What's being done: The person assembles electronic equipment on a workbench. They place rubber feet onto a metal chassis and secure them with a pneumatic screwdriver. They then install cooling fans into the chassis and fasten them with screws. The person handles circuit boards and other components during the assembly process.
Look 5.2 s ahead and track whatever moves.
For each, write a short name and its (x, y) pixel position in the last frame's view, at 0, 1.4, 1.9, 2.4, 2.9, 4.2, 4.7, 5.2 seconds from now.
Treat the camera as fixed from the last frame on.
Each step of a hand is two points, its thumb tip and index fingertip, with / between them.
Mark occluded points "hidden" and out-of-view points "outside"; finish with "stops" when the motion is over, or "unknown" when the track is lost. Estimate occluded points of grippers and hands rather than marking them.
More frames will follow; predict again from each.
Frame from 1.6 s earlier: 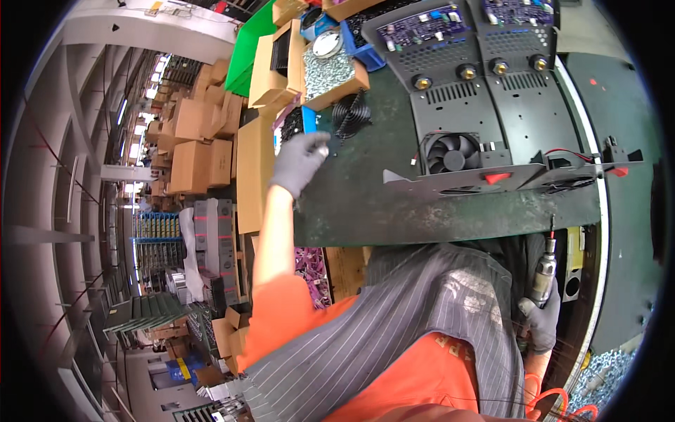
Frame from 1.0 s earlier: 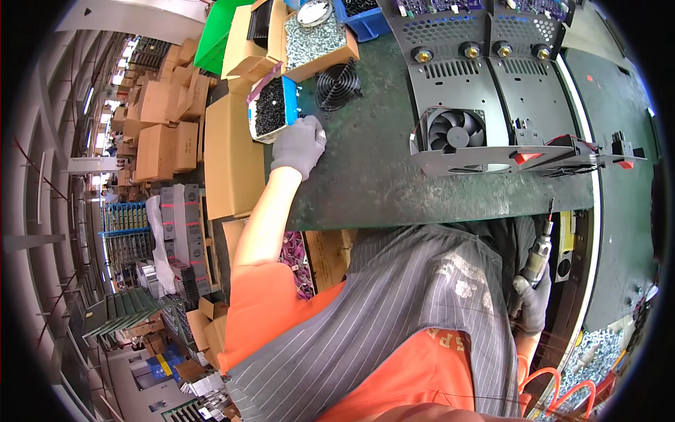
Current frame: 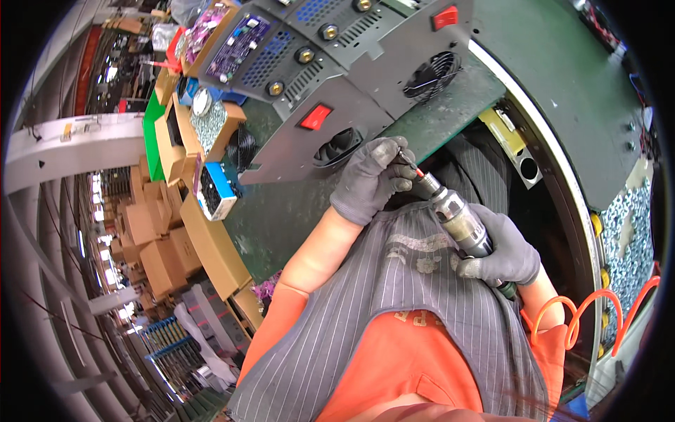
pneumatic screwdriver: (461, 223) (465, 184) (461, 184) (466, 182) (475, 191) (480, 194) (478, 195) (445, 239)
small black screw: (402, 154) (404, 94) (396, 89) (400, 84) stops
left hand: (381, 144)/(400, 141) (375, 85)/(366, 54) (376, 85)/(364, 73) (386, 82)/(378, 70) (223, 30)/(251, 1) (252, 203)/(247, 201) (249, 204)/(246, 199) (365, 191)/(363, 182)
right hand: (462, 275)/(455, 220) (466, 231)/(458, 180) (464, 234)/(451, 178) (468, 230)/(451, 184) (474, 247)/(463, 185) (474, 229)/(475, 193) (469, 231)/(474, 194) (448, 284)/(443, 234)

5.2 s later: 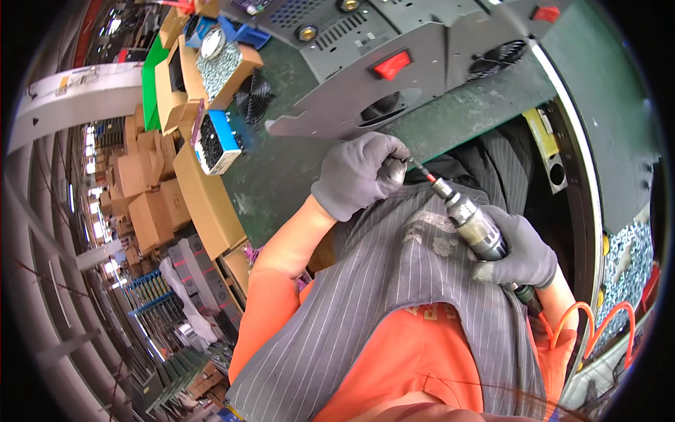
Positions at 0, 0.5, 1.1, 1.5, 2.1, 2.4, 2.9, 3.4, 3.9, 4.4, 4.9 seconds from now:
pneumatic screwdriver: (476, 229) (483, 228) (492, 228) (510, 193) (501, 169) (509, 182) (505, 185) (503, 185) (498, 186) (512, 200) (518, 208)
small black screw: (409, 159) (426, 155) (440, 155) (473, 103) (462, 83) hidden hidden hidden hidden hidden hidden
left hand: (397, 162)/(397, 152) (415, 152)/(417, 144) (431, 153)/(438, 145) (489, 94)/(515, 23) (508, 50)/(471, 46) outside (245, 162)/(245, 154) (249, 160)/(248, 158) (255, 161)/(253, 159) (383, 167)/(398, 159) (458, 96)/(479, 98)
right hand: (474, 278)/(472, 223) (482, 278)/(479, 219) (491, 276)/(489, 222) (500, 231)/(501, 181) (491, 203)/(492, 158) (501, 221)/(498, 171) (498, 218)/(499, 183) (493, 219)/(495, 184) (490, 218)/(492, 184) (508, 246)/(503, 197) (509, 262)/(507, 197)

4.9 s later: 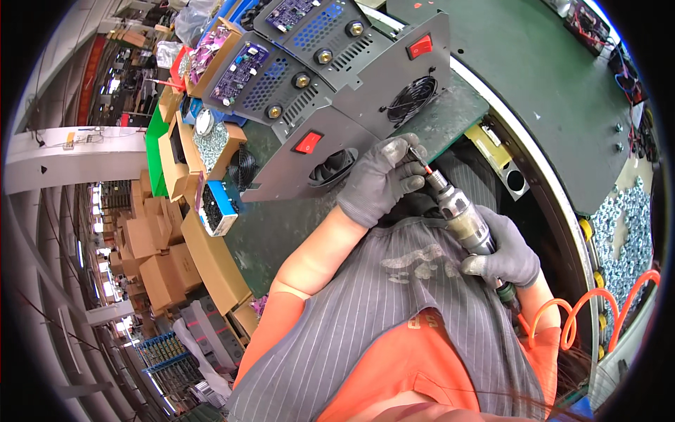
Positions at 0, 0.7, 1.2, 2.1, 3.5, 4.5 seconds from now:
pneumatic screwdriver: (466, 223) (496, 177) (489, 168) (476, 195) (466, 216) (340, 244)
small black screw: (411, 150) (447, 104) (437, 100) hidden hidden hidden
left hand: (389, 142)/(411, 138) (410, 214)/(426, 109) (396, 84)/(391, 77) (298, 177)/(300, 175) (244, 206)/(242, 205) (273, 222)/(271, 205)
right hand: (464, 272)/(457, 216) (489, 205)/(489, 171) (485, 203)/(484, 169) (468, 227)/(469, 190) (456, 249)/(465, 212) (344, 284)/(345, 247)

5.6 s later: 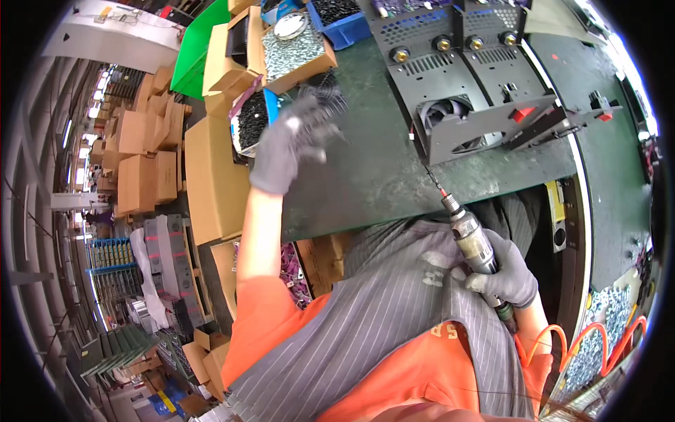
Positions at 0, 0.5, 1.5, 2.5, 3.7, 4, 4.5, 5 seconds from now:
pneumatic screwdriver: (475, 245) (499, 264) (537, 222) (547, 239) (551, 252) (552, 249) (548, 237) (501, 231)
black cooling fan: (446, 114) (446, 114) (446, 114) (473, 129) (502, 126) (503, 126) (506, 131) (460, 133)
black wire fan grille: (322, 102) (435, 189) (480, 145) stops
small black screw: (428, 171) (471, 179) hidden hidden hidden hidden hidden hidden
left hand: (298, 117)/(311, 101) (415, 195)/(432, 173) (414, 170)/(419, 161) (473, 130)/(490, 117) (493, 128)/(502, 114) (492, 127)/(502, 116) (494, 131)/(504, 118) (449, 125)/(468, 110)
right hand: (466, 288)/(465, 243) (486, 306)/(491, 258) (531, 267)/(526, 223) (537, 280)/(537, 242) (539, 287)/(542, 249) (543, 281)/(542, 250) (534, 281)/(536, 241) (490, 259)/(491, 229)

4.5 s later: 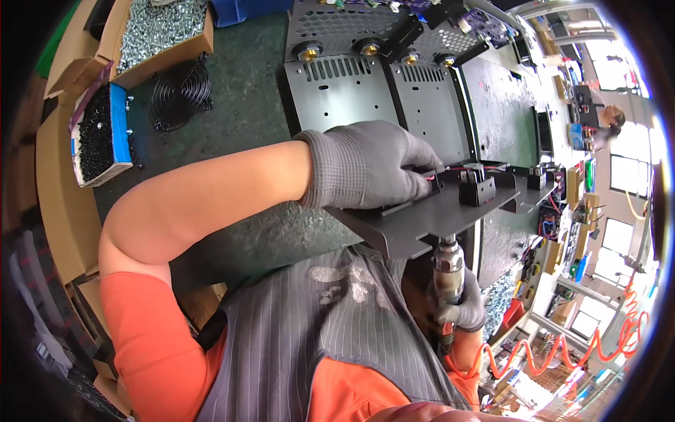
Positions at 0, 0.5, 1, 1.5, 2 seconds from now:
pneumatic screwdriver: (448, 275) (394, 260) (377, 265) stops
black cooling fan: (427, 181) (359, 164) (370, 165) (382, 167) (382, 167)
left hand: (421, 190)/(427, 165) (354, 156)/(382, 142) (321, 168)/(325, 156) (238, 157)/(255, 128) (140, 165)/(144, 152)
right hand: (438, 319)/(433, 272) (386, 291)/(381, 254) (368, 302)/(366, 264) (377, 300)/(374, 263) (375, 296)/(370, 257)

